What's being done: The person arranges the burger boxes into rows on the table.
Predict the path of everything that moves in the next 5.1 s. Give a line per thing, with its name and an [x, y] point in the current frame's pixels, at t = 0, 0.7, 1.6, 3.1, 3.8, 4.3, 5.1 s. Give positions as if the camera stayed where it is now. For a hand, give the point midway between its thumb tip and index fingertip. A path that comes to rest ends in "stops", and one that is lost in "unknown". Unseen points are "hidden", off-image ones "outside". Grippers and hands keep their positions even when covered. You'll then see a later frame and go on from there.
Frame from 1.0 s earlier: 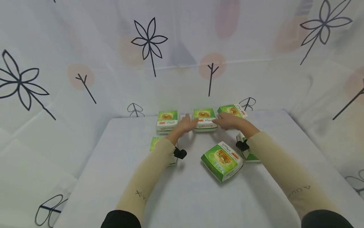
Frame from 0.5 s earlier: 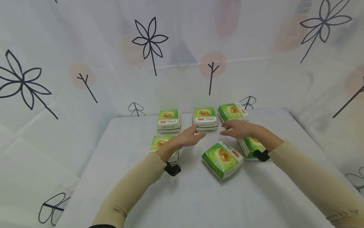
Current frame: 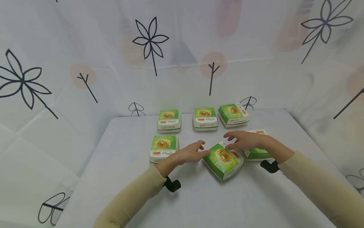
green and white burger box: [223, 161] [221, 160] [219, 158] [216, 156] [211, 150] stops
left hand: [213, 148] [215, 150] [214, 146] [208, 146] [205, 139] [203, 136] [211, 120]
right hand: [229, 143] [231, 148] [229, 148] [230, 154] [224, 149] [223, 143] [236, 131]

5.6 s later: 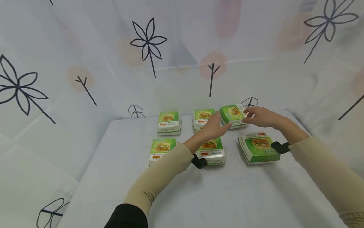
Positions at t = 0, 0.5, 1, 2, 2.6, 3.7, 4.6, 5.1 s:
green and white burger box: [234, 116] [235, 116] [235, 116] [238, 120] [240, 121] stops
left hand: [231, 117] [238, 116] [235, 118] [238, 120] [236, 120] [236, 120] [242, 122] [255, 141]
right hand: [249, 117] [248, 106] [243, 107] [248, 112] [252, 115] [256, 118] [270, 120] [274, 134]

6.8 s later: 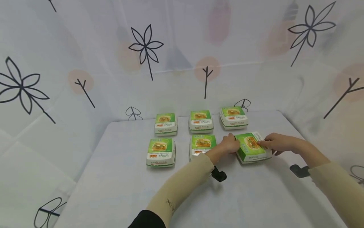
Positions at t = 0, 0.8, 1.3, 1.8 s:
right hand: [268, 147] [265, 140] [263, 135] [265, 141]

